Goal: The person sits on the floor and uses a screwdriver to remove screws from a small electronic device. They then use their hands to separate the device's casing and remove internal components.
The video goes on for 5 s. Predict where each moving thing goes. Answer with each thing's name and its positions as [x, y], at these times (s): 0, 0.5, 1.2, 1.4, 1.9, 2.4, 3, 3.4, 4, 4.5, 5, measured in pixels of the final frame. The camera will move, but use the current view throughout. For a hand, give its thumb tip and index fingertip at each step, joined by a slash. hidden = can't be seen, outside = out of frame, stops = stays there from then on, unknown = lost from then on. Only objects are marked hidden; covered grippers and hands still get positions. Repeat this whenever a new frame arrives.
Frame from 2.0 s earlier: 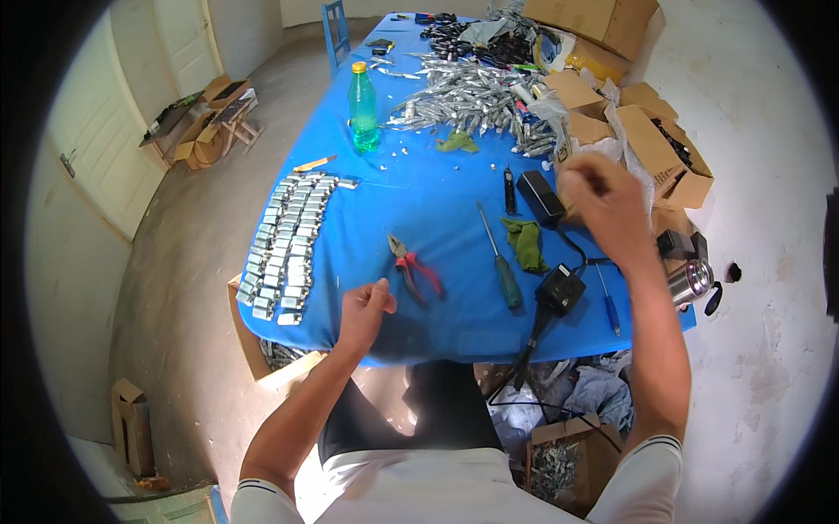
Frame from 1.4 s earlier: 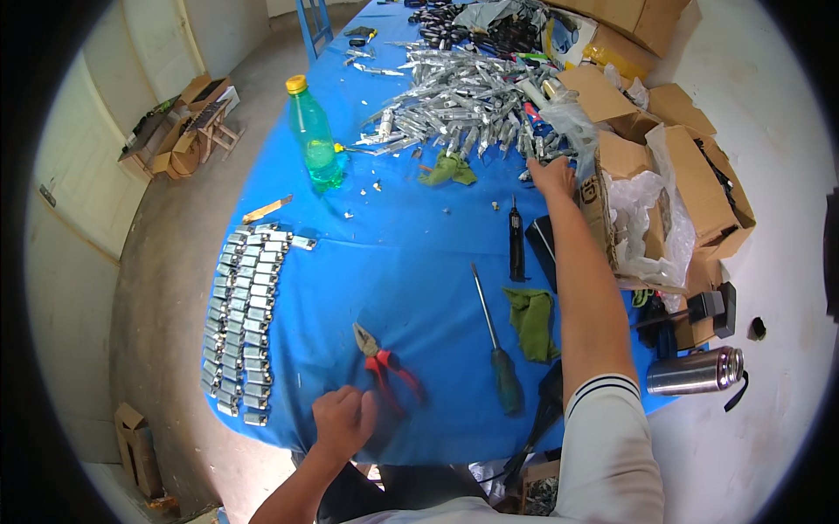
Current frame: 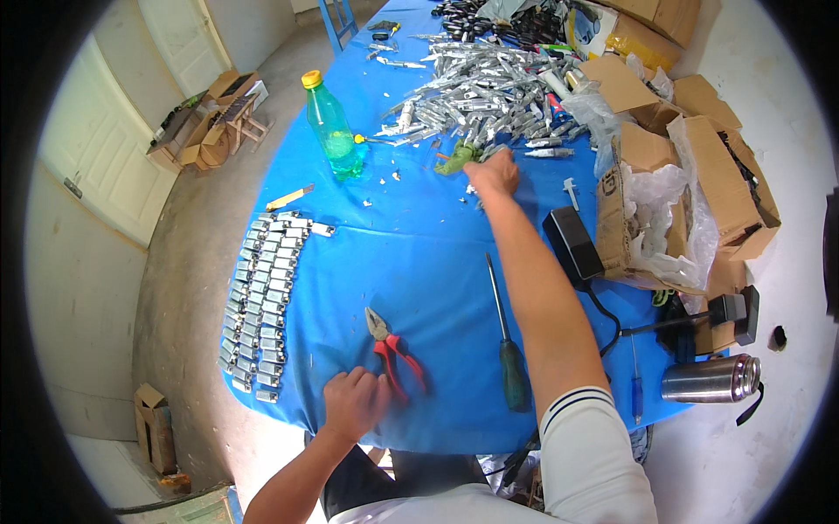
silver electronic device: [490, 153] [513, 235] [405, 393] [409, 389] [401, 397] [406, 405] [413, 416] stops
green-handled screwdriver: [507, 343] [507, 343] [507, 343] [507, 343] [507, 343] [507, 343] [517, 327] [507, 327] [511, 466] [513, 471] [512, 461]
handful of silver electronic devices: [475, 181] [463, 213] [457, 236] stops
left hand: [379, 378]/[371, 392] [382, 368]/[370, 383] [383, 400]/[388, 401] [391, 406]/[391, 406] [403, 416]/[388, 416] [398, 421]/[391, 410] [402, 435]/[390, 430] stops
right hand: [468, 167]/[498, 159] [502, 208]/[507, 176] [413, 388]/[406, 367] [414, 387]/[406, 364] [422, 381]/[413, 364] [462, 376]/[462, 361] [514, 356]/[531, 335] [515, 356]/[520, 335] [544, 486]/[542, 475] [551, 486]/[544, 482] [544, 479]/[540, 474]

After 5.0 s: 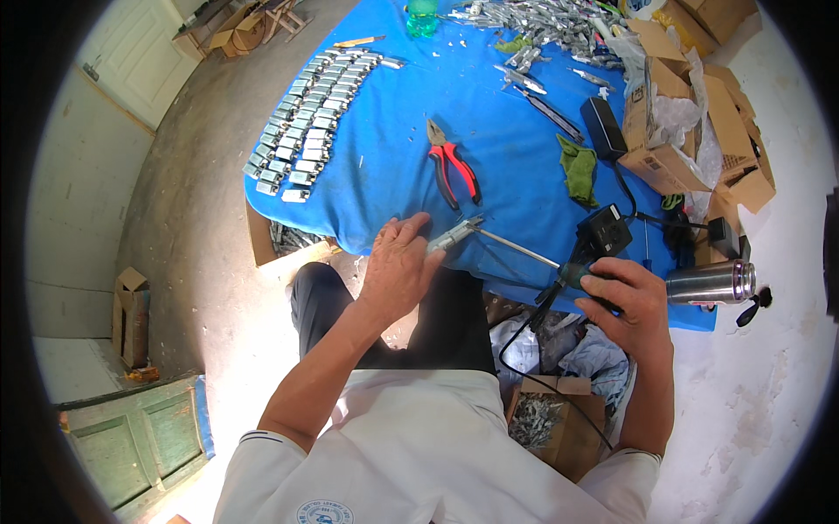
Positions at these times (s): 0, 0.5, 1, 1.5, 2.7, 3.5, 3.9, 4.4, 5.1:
green-handled screwdriver: [560, 269] [560, 261] [557, 262] [556, 266] [554, 266] [564, 263] [565, 267] [561, 269] [543, 279]
left hand: [439, 253]/[420, 254] [437, 255]/[417, 257] [438, 256]/[417, 258] [438, 255]/[417, 257] [440, 259]/[417, 261] [434, 260]/[413, 260] [430, 250]/[408, 246] [426, 253]/[406, 252] [420, 236]/[396, 240]
right hand: [585, 302]/[589, 282] [586, 291]/[585, 260] [586, 293]/[580, 267] [582, 294]/[580, 269] [579, 298]/[577, 273] [592, 293]/[587, 263] [588, 295]/[579, 266] [579, 294]/[572, 265] [562, 302]/[555, 276]

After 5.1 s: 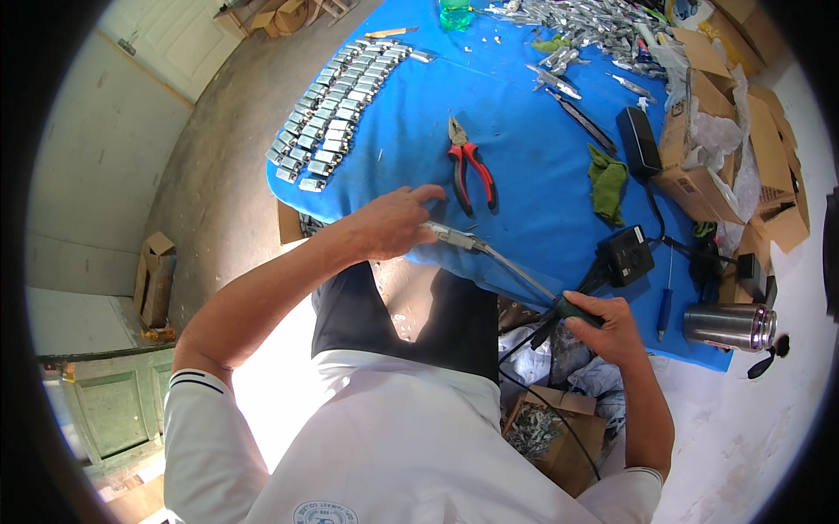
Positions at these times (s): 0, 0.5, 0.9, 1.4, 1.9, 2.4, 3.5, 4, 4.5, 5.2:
silver electronic device: [452, 237] [454, 237] [458, 238] [466, 241] [471, 237] [472, 239] [478, 231] stops
green-handled screwdriver: [552, 297] [543, 306] [561, 298] [581, 287] [561, 300] [558, 294] [515, 313] [506, 323] [495, 327] [511, 327]
left hand: [433, 237]/[409, 238] [434, 238]/[408, 238] [436, 247]/[415, 242] [444, 246]/[426, 240] [449, 246]/[429, 241] [452, 250]/[432, 243] [459, 246]/[439, 242] [457, 242]/[440, 237] [458, 242]/[437, 241] [459, 243]/[438, 244]
right hand: [570, 323]/[567, 294] [559, 331]/[555, 308] [576, 326]/[576, 294] [608, 316]/[603, 282] [584, 333]/[581, 295] [580, 324]/[574, 292] [526, 348]/[528, 321] [510, 355]/[517, 332] [498, 368]/[509, 331] [521, 365]/[522, 332]

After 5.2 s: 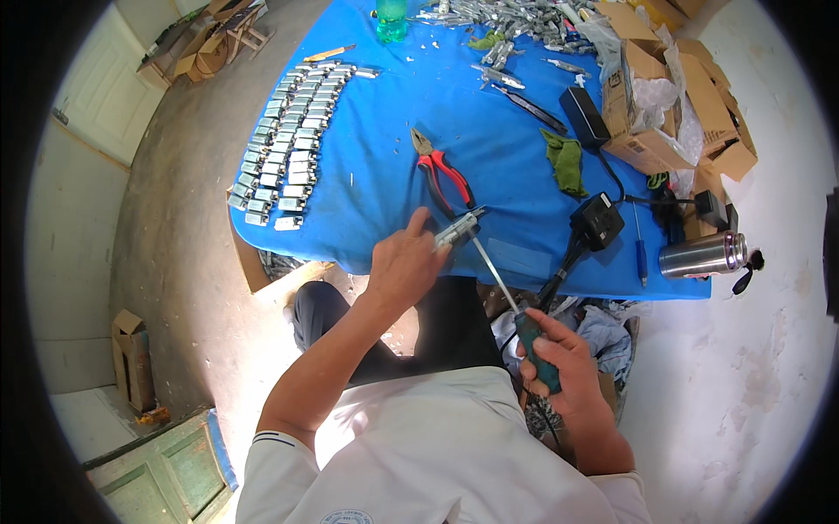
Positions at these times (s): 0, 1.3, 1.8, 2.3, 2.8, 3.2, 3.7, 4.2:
right hand: [537, 342]/[527, 313] [546, 334]/[529, 310] [536, 339]/[527, 310] [516, 347]/[516, 316] [547, 334]/[529, 313] [545, 330]/[528, 312] [535, 330]/[517, 314] [520, 336]/[513, 310]

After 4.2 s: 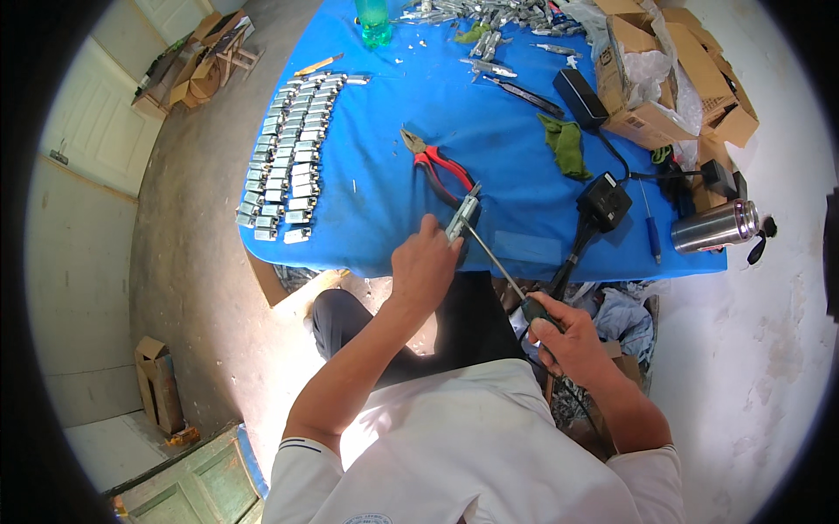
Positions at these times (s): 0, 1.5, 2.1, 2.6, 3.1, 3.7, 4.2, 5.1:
left hand: [459, 245]/[441, 247] [458, 245]/[439, 253] [458, 243]/[438, 253] [458, 251]/[437, 259] [459, 248]/[440, 258] [459, 251]/[438, 264] stops
right hand: [536, 326]/[527, 300] [543, 317]/[521, 302] [521, 323]/[522, 293] [546, 316]/[524, 307] [535, 313]/[526, 296] [545, 315]/[523, 304] [554, 302]/[538, 291] [542, 328]/[523, 312]

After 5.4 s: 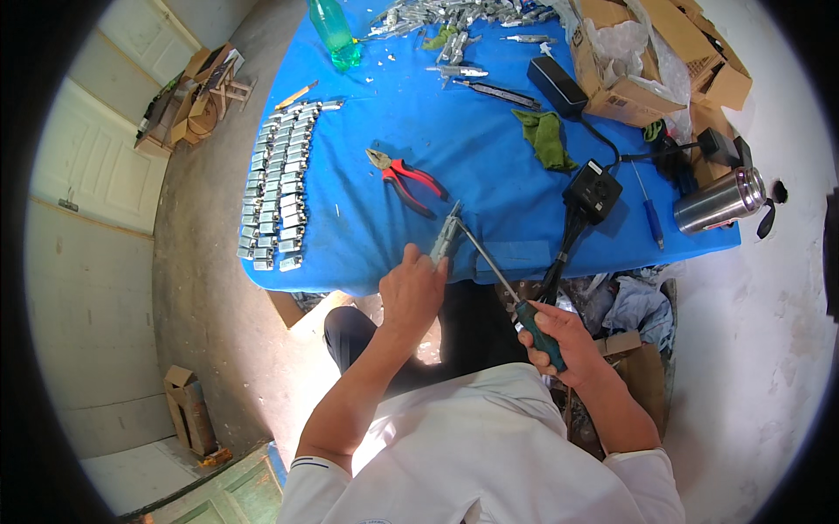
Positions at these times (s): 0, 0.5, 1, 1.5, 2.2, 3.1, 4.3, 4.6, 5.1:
green-handled screwdriver: [516, 300] [515, 305] [512, 308] [507, 303] [524, 286] [517, 309] [500, 313] [498, 307] [507, 313]
right hand: [539, 316]/[521, 305] [540, 317]/[521, 309] [536, 320]/[518, 314] [524, 321]/[511, 307] [546, 305]/[533, 288] [542, 321]/[524, 310] [517, 328]/[505, 309] [503, 329]/[502, 306] [526, 326]/[510, 311]

